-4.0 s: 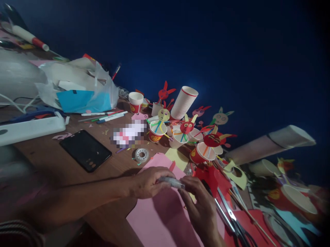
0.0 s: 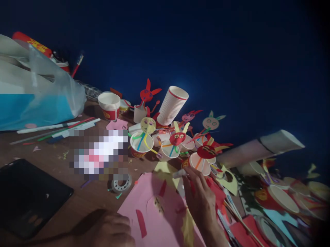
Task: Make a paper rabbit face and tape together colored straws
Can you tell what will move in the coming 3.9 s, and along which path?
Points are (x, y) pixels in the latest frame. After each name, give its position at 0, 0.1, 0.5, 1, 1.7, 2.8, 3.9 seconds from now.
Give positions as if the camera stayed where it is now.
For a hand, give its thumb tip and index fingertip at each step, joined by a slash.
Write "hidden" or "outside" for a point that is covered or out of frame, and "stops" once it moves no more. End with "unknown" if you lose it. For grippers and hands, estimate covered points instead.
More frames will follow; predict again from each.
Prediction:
red paper rabbit ear: (141, 223) (141, 223) (141, 223) (141, 223) (142, 223) (142, 224) outside
right hand: (186, 178)/(184, 169) (184, 177)/(182, 169) (185, 177)/(185, 168) (165, 213)/(160, 217) (142, 212)/(140, 208) (142, 213)/(139, 212) outside

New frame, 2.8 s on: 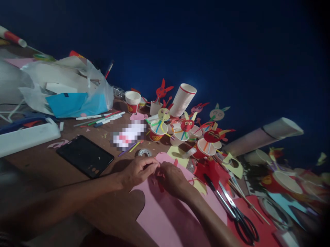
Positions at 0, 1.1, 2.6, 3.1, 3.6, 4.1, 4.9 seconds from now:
red paper rabbit ear: (160, 182) (183, 186) (189, 181) (193, 183) (211, 176) (209, 175) (202, 175)
pink paper rabbit face: (171, 174) (171, 174) (171, 174) (171, 174) (171, 174) (173, 171) (184, 173)
left hand: (157, 165)/(159, 171) (176, 188)/(180, 197) (187, 183)/(182, 186) (187, 179)/(186, 188) (177, 166)/(178, 161) (176, 172)/(173, 166) (187, 171)/(181, 171)
right hand: (161, 176)/(158, 175) (194, 181)/(194, 182) (192, 186)/(191, 196) (194, 186)/(193, 194) (218, 177)/(216, 182) (208, 178)/(205, 186) (202, 177)/(196, 181)

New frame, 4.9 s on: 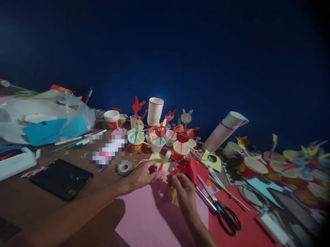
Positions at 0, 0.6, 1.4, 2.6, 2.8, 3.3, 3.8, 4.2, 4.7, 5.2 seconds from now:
pink paper rabbit face: (159, 176) (158, 185) (158, 184) (159, 184) (160, 185) (160, 183) (160, 182) (160, 182) stops
left hand: (160, 174)/(156, 174) (160, 176)/(160, 179) (161, 178)/(162, 177) (164, 179)/(163, 182) (166, 179)/(165, 178) (165, 180)/(167, 179) (165, 179)/(167, 180) (165, 179)/(166, 181) (165, 177)/(165, 181) (163, 177)/(163, 182)
right hand: (173, 175)/(170, 181) (171, 174)/(170, 180) (171, 175)/(171, 180) (168, 176)/(169, 183) (168, 176)/(169, 184) (168, 176)/(170, 184) (168, 177)/(170, 184) (168, 176)/(169, 184) (169, 175)/(167, 183) (165, 178)/(166, 185)

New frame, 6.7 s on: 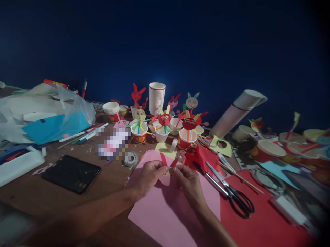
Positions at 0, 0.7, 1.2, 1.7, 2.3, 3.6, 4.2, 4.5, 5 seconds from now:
red paper rabbit ear: (174, 163) (178, 163) (171, 154) (177, 153) (172, 152) (173, 148) (174, 151) stops
pink paper rabbit face: (166, 176) (169, 178) (166, 169) (170, 166) (167, 165) (168, 160) (168, 163) (166, 163) (166, 161)
left hand: (172, 166)/(168, 173) (170, 168)/(165, 176) (164, 160)/(164, 168) (164, 163)/(163, 173) (160, 162)/(160, 171) (161, 162)/(161, 169) (161, 165)/(161, 172) (160, 164)/(160, 171) (159, 163)/(159, 169)
right hand: (173, 167)/(172, 173) (174, 168)/(175, 176) (174, 169)/(173, 176) (177, 168)/(176, 172) (175, 170)/(173, 174) (186, 166)/(181, 162) (227, 143)/(216, 140) (210, 179)/(204, 176) (195, 215)/(192, 212)

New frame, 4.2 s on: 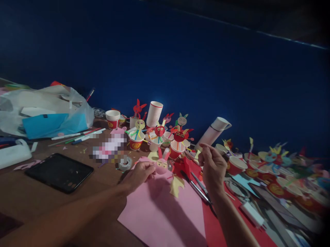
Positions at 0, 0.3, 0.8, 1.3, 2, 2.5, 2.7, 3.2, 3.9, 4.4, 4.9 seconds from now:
red paper rabbit ear: (167, 156) (165, 156) (165, 156) (166, 163) (166, 163) (166, 162) (166, 162) (166, 161) (160, 136) (166, 166) (168, 170)
pink paper rabbit face: (161, 166) (160, 166) (160, 165) (160, 171) (160, 171) (161, 171) (161, 171) (160, 170) (154, 149) (158, 178) (161, 180)
red paper sheet with cutouts: (186, 168) (186, 168) (186, 168) (186, 168) (186, 168) (191, 168) (191, 168) (203, 156) (165, 206) (160, 202) (155, 195)
black-handled scissors: (205, 192) (205, 192) (205, 192) (207, 192) (210, 188) (211, 189) (212, 190) stops
left hand: (156, 167)/(155, 174) (155, 167)/(154, 174) (154, 165)/(153, 172) (156, 169)/(153, 176) (156, 169)/(153, 176) (156, 169)/(153, 176) (156, 169)/(153, 176) (155, 168)/(154, 176) (149, 150)/(149, 156) (153, 176)/(149, 182) (155, 179)/(152, 187)
right hand: (206, 146)/(199, 146) (195, 176)/(191, 176) (182, 215)/(179, 213) (201, 203)/(197, 198) (213, 189)/(211, 188) (202, 165)/(201, 163) (199, 164)/(199, 163) (222, 161)/(222, 160) (183, 187)/(180, 188) (180, 212)/(177, 199) (182, 191)/(178, 186)

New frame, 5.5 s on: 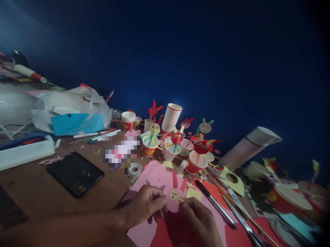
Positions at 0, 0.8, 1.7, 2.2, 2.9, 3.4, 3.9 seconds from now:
red paper rabbit ear: (184, 185) (180, 188) (178, 194) stops
pink paper rabbit face: (175, 200) (171, 203) (167, 208) stops
yellow straw: (124, 163) (124, 163) (124, 163) (124, 163) (133, 155) (120, 153) (116, 164)
left hand: (167, 199)/(165, 209) (161, 199)/(159, 204) (159, 191)/(157, 199) (131, 152)/(131, 157) (133, 156)/(131, 158) (117, 156)/(118, 157) (116, 167)/(115, 166)
right hand: (182, 201)/(183, 213) (178, 206)/(178, 214) (172, 211)/(176, 219) (173, 209)/(178, 220) stops

